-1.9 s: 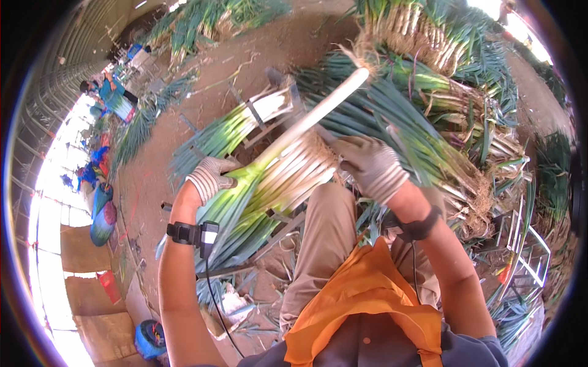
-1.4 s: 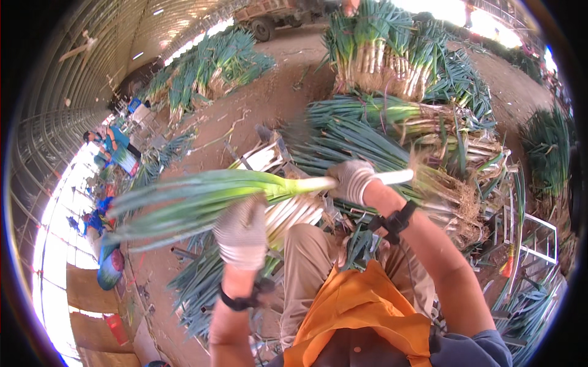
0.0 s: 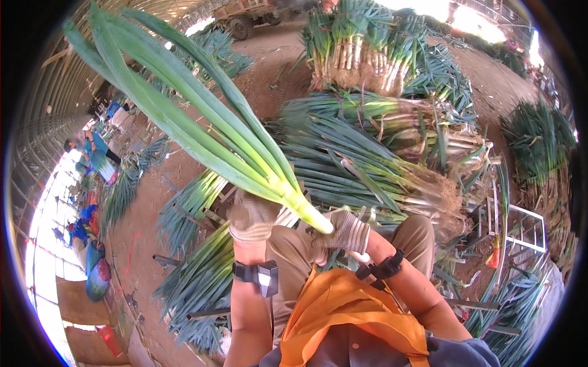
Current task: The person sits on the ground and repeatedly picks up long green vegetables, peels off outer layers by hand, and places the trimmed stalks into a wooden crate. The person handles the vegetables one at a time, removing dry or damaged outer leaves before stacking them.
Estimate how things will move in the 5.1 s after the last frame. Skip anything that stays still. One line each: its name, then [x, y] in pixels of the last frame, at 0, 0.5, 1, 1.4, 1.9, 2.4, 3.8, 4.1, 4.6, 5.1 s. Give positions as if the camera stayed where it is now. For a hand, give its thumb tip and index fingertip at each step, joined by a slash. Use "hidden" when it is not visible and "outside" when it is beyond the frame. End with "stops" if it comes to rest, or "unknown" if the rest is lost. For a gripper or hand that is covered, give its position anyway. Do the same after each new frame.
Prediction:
peeled green onion with long white stalk: [283, 191] [262, 169] [283, 168] [248, 146] [166, 144] [204, 150] [237, 163] [253, 170] [243, 173] [273, 192]
left hand: [255, 171]/[273, 154] [260, 143]/[259, 121] [290, 153]/[279, 135] [250, 123]/[246, 116] [146, 117]/[143, 117] [217, 147]/[213, 135] [253, 167]/[241, 149] [271, 173]/[264, 166] [255, 175]/[255, 170] [287, 193]/[284, 188]
right hand: [315, 242]/[313, 237] [348, 235]/[349, 225] [302, 205]/[307, 194] [329, 262]/[333, 256] [345, 247]/[348, 238] [298, 238]/[295, 226] [316, 242]/[320, 243] [335, 249]/[332, 246] [354, 253]/[354, 254] [339, 288]/[337, 284]

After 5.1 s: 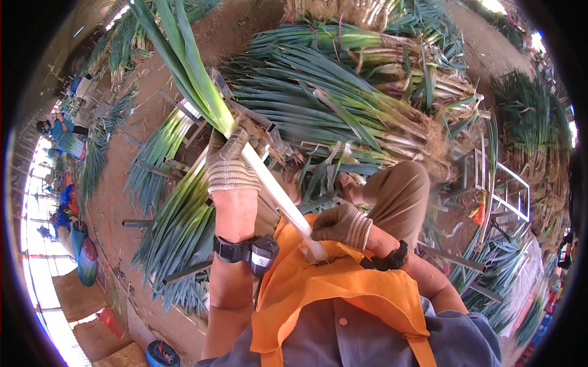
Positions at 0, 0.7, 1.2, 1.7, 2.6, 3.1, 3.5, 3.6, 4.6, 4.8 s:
peeled green onion with long white stalk: [227, 127] [231, 134] [228, 139] [235, 131] [231, 144] [215, 130] [173, 97] [153, 89] [166, 101] [165, 111]
left hand: [244, 126]/[241, 120] [245, 140]/[238, 127] [249, 143]/[231, 129] [249, 138]/[246, 126] [250, 146]/[240, 134] [234, 130]/[223, 120] [192, 89]/[180, 85] [170, 82]/[160, 79] [169, 92]/[174, 92] [171, 100]/[170, 101]
right hand: [316, 237]/[314, 233] [316, 239]/[314, 227] [344, 233]/[339, 227] [301, 238]/[291, 233] [302, 235]/[305, 231] [308, 203]/[315, 202] [332, 176]/[339, 173] [328, 165]/[329, 164] [331, 213]/[328, 208] [322, 170]/[316, 147]

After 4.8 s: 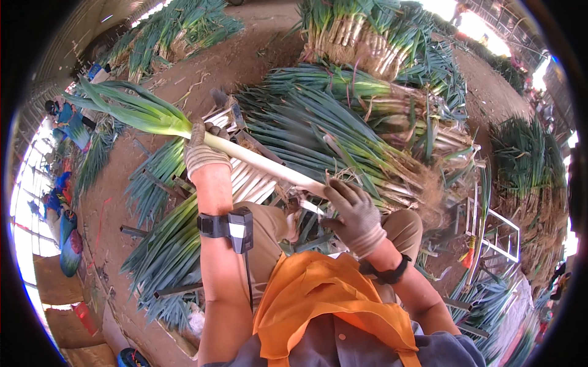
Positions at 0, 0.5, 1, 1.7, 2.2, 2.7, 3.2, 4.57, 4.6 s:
peeled green onion with long white stalk: [193, 133] [166, 151] [169, 195] [195, 220] [200, 221] [209, 229] [206, 221] [208, 238] [208, 241]
left hand: [197, 122]/[196, 123] [170, 145]/[167, 140] [176, 192]/[171, 186] [218, 238]/[220, 240] [217, 249]/[218, 251] [221, 251]/[221, 245] [202, 237]/[206, 232] [201, 247]/[198, 245] [203, 249]/[200, 247]
right hand: [330, 213]/[328, 192] [315, 158]/[312, 152] [270, 157]/[260, 144] [250, 185]/[248, 184] [255, 193]/[252, 189] [263, 200]/[262, 197] [262, 193]/[255, 191] [250, 200]/[251, 202] [251, 202]/[252, 205]

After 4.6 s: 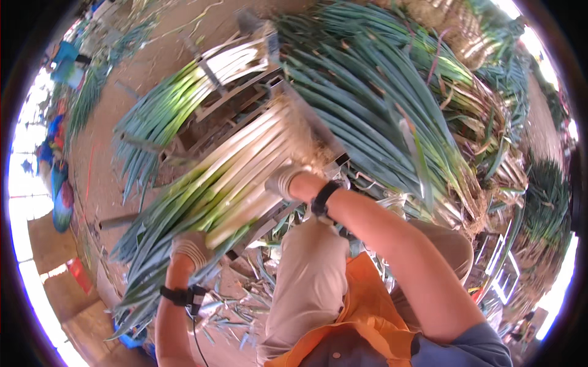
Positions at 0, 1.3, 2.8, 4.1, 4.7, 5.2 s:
peeled green onion with long white stalk: [216, 235] [224, 231] [230, 233] [240, 230] stops
left hand: [210, 248]/[205, 241] [240, 254]/[236, 253] [210, 262]/[217, 259] [229, 247]/[221, 234] [216, 270]/[193, 253] [193, 277]/[181, 265]
right hand: [279, 182]/[278, 183] [277, 200]/[271, 195] [272, 194]/[273, 195] [268, 201]/[269, 198] [292, 187]/[288, 184] [290, 183]/[287, 182]

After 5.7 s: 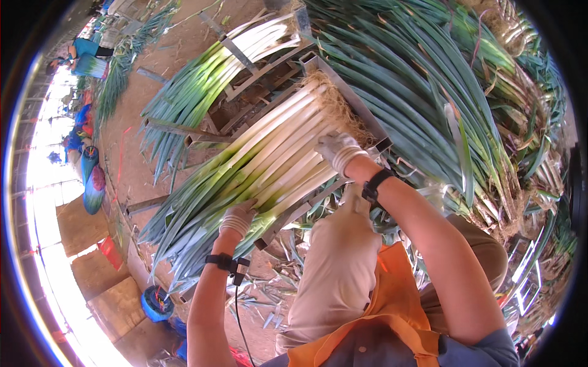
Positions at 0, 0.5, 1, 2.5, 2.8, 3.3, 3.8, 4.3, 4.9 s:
left hand: [255, 211]/[253, 200] [267, 207]/[262, 203] [269, 202]/[264, 199] [336, 166]/[326, 152] [336, 159]/[328, 150] [336, 165]/[329, 156] [343, 162]/[336, 154] [339, 176]/[329, 160] [336, 172]/[323, 165]
right hand: [324, 153]/[322, 151] [328, 144]/[330, 145] [330, 144]/[332, 145] [372, 215]/[371, 213] [371, 215]/[372, 214] [347, 174]/[350, 168] [362, 193]/[361, 192] [340, 163]/[336, 155] [341, 156]/[342, 155]

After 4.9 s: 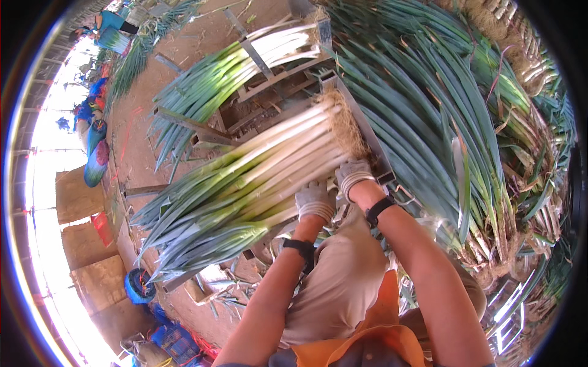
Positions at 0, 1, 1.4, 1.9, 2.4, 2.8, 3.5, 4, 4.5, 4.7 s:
green onion with dirty brown outer skin: hidden [484, 195] [484, 195] [464, 171] [448, 209] [467, 232] [446, 222] [508, 234] [522, 247] [514, 242]
left hand: [335, 190]/[323, 180] [320, 177]/[316, 169] [393, 155]/[400, 147] [434, 237]/[434, 235] [454, 218]/[453, 226] [461, 256]/[464, 258] [479, 224]/[481, 215] [518, 335]/[531, 305] unknown
right hand: [342, 175]/[343, 173] [377, 162]/[376, 148] [474, 287]/[476, 279] [491, 234]/[493, 232] [435, 297]/[435, 292] [400, 322]/[405, 313] [398, 334]/[404, 323] [501, 304]/[499, 291] [468, 329]/[475, 313] [468, 335]/[477, 324]

